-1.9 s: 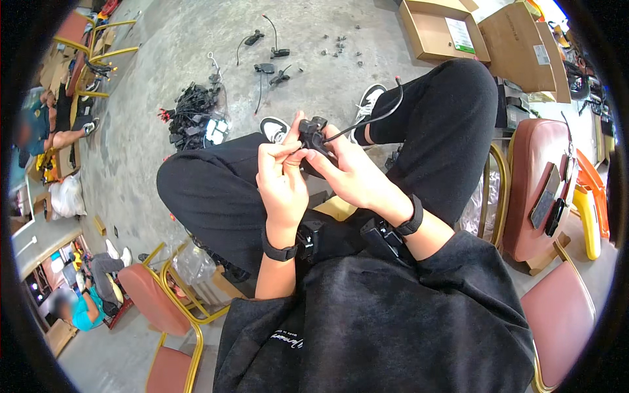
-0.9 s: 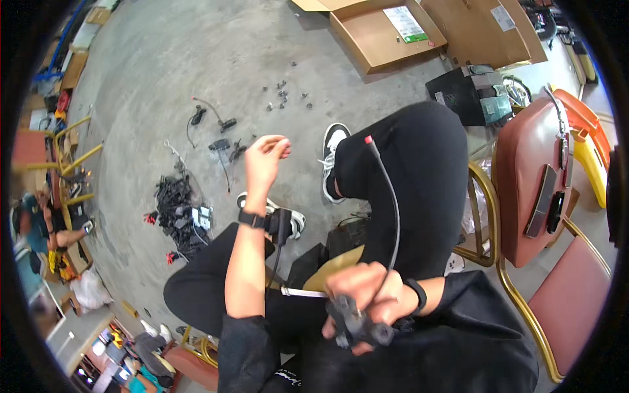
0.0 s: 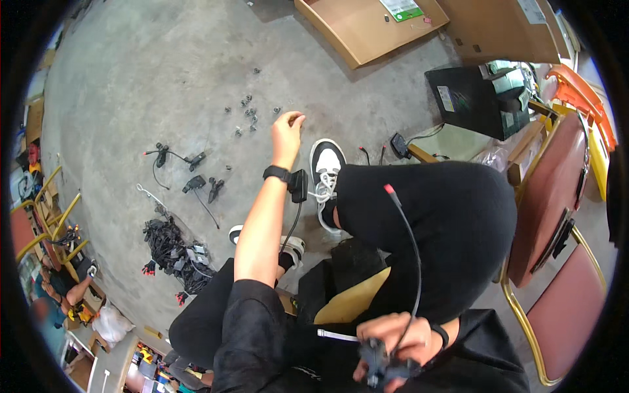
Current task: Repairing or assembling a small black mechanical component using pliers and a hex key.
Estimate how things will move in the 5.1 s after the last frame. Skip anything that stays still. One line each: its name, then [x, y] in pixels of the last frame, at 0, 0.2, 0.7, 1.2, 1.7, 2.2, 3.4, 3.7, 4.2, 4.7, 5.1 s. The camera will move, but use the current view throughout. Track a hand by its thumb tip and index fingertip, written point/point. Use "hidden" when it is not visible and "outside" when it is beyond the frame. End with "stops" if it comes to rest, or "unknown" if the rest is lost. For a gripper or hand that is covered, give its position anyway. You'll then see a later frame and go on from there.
black brake lever assembly with cable: [381, 365] [419, 342] outside outside outside outside stops
silver L-shaped hex key: [340, 336] [350, 334] outside hidden hidden hidden hidden hidden hidden outside outside
small metal nut: [301, 117] [283, 160] outside outside outside outside outside outside outside outside outside
left hand: [304, 118]/[302, 115] [279, 161]/[279, 154] outside outside outside outside outside outside outside outside outside
right hand: [393, 383]/[364, 369] [438, 351]/[375, 338] outside outside outside outside outside outside outside outside outside

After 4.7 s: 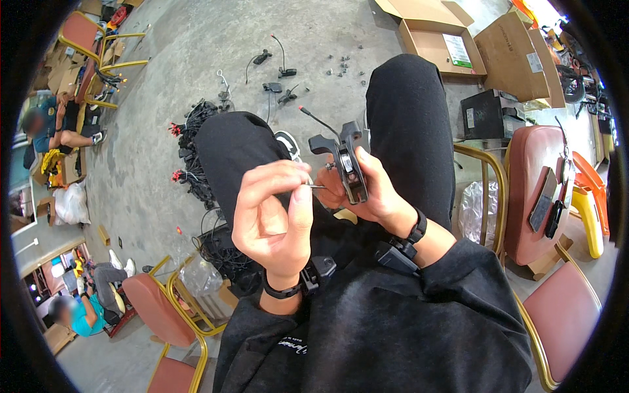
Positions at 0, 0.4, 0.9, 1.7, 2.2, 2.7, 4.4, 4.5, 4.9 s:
black brake lever assembly with cable: [347, 163] [347, 164] [344, 165] [353, 173] [370, 161] [353, 147] [362, 162] stops
silver L-shaped hex key: [316, 186] [304, 184] [301, 183] [317, 177] [320, 162] [323, 147] [312, 159] stops
pliers with green and yellow handles: hidden hidden hidden hidden [258, 250] [258, 250] [325, 205] stops
left hand: [311, 187]/[296, 176] [320, 178]/[314, 160] [317, 174]/[311, 160] [318, 193]/[309, 181] [302, 196]/[297, 185] [224, 213]/[240, 228] [323, 249]/[320, 198] stops
right hand: [360, 140]/[331, 177] [357, 148]/[328, 183] [351, 146]/[326, 179] [363, 166]/[337, 171] [378, 162]/[356, 155] [354, 145]/[355, 161] [375, 165]/[342, 156] [374, 164]/[341, 156] [368, 164]/[333, 155]

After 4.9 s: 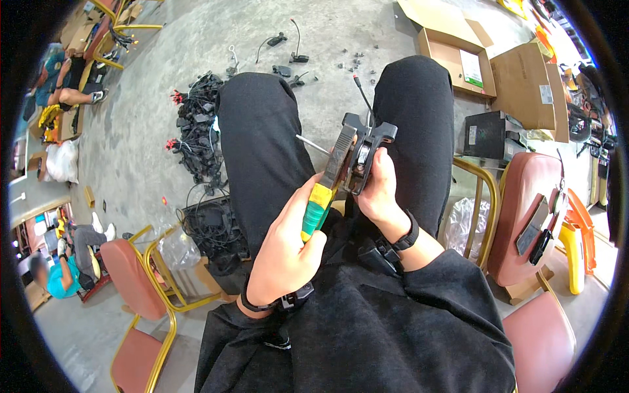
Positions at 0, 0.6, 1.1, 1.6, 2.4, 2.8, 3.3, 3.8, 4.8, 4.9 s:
black brake lever assembly with cable: [364, 154] [362, 152] [313, 135] [280, 129] [285, 117] stops
silver L-shaped hex key: [314, 145] [314, 146] [364, 152] [314, 138] [340, 113] [340, 115] [318, 133] [318, 125] stops
pliers with green and yellow handles: [324, 189] [321, 186] [272, 173] [246, 154] [253, 138] stops
left hand: [315, 231]/[314, 180] [314, 223]/[315, 179] [293, 181]/[283, 170] [254, 162]/[259, 169] [262, 153]/[258, 150] [265, 155]/[256, 147] [261, 154]/[258, 151] stops
right hand: [370, 155]/[335, 141] [358, 159]/[333, 143] [342, 164]/[338, 149] [323, 154]/[317, 133] [324, 138]/[309, 114] [333, 143]/[311, 113] [320, 133]/[300, 144] [321, 131]/[306, 135] stops

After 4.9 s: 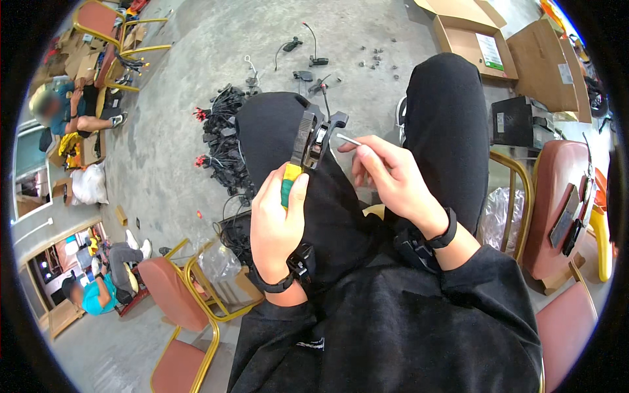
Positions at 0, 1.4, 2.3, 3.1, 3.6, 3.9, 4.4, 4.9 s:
silver L-shaped hex key: [355, 142] [352, 152] [376, 139] [361, 172] [373, 137] [356, 148] [351, 148] [373, 139]
left hand: [298, 176]/[295, 171] [303, 179]/[295, 169] stops
right hand: [358, 152]/[343, 155] [353, 160]/[342, 153] [358, 160]/[353, 143] [364, 147]/[344, 162] [357, 157]/[350, 142] [356, 154]/[341, 157] [354, 158]/[346, 144] [359, 156]/[349, 140]

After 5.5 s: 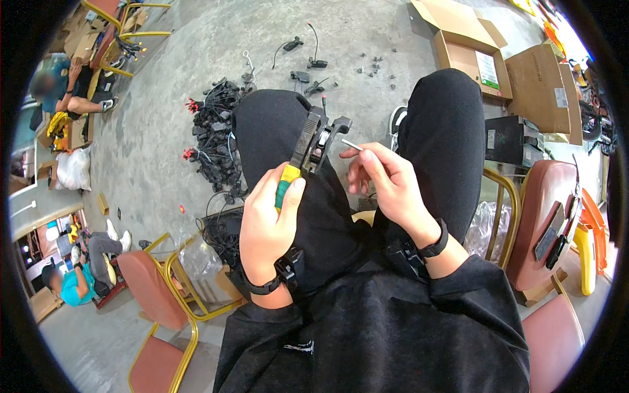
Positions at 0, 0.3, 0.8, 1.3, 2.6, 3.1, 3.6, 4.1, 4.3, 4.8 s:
black brake lever assembly with cable: [322, 140] [328, 140] [332, 144] [330, 143] [329, 143] [320, 143] [312, 136] [310, 138] [307, 139] [298, 141]
silver L-shaped hex key: [358, 148] [353, 151] [366, 176] [375, 145] [378, 145] [375, 178] [496, 321] [458, 308] [441, 302] [475, 282]
pliers with green and yellow handles: [292, 170] [296, 170] [300, 173] [298, 172] [298, 173] [290, 174] [283, 169] [282, 169] [281, 170] [275, 176]
left hand: [301, 182]/[292, 170] [305, 182]/[295, 169] [307, 184]/[296, 169] [308, 183]/[295, 169] [306, 185]/[295, 169] [297, 184]/[288, 170] [291, 180]/[290, 175] [291, 180]/[290, 177] [288, 182]/[289, 178] [281, 184]/[287, 182]
right hand: [360, 156]/[344, 158] [357, 161]/[348, 149] [366, 155]/[344, 167] [358, 164]/[351, 148] [357, 164]/[352, 147] [375, 149]/[350, 164] [463, 383]/[438, 384] [461, 389]/[447, 378] [459, 371]/[449, 345] [481, 349]/[483, 303]

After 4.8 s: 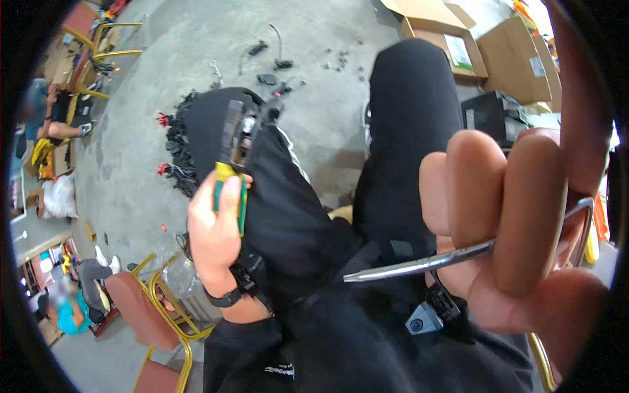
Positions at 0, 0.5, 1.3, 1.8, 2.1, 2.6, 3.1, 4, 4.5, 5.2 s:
black brake lever assembly with cable: [249, 130] [248, 141] [248, 141] [247, 139] [247, 137] [253, 136] [262, 136] [272, 134] stops
silver L-shaped hex key: [477, 251] [520, 277] hidden hidden hidden outside [330, 120] [301, 141] [332, 120] [312, 175]
pliers with green and yellow handles: [227, 170] [226, 178] [226, 176] [226, 174] [225, 174] [230, 173] [237, 172] [243, 170] stops
left hand: [233, 177]/[242, 176] [232, 185]/[238, 184] [229, 186]/[240, 182] [230, 183]/[242, 185] [230, 180]/[241, 180] [234, 181]/[241, 182] [244, 182]/[238, 170] [252, 177]/[243, 164] stops
right hand: [505, 365]/[497, 285] [500, 251]/[539, 238] unknown

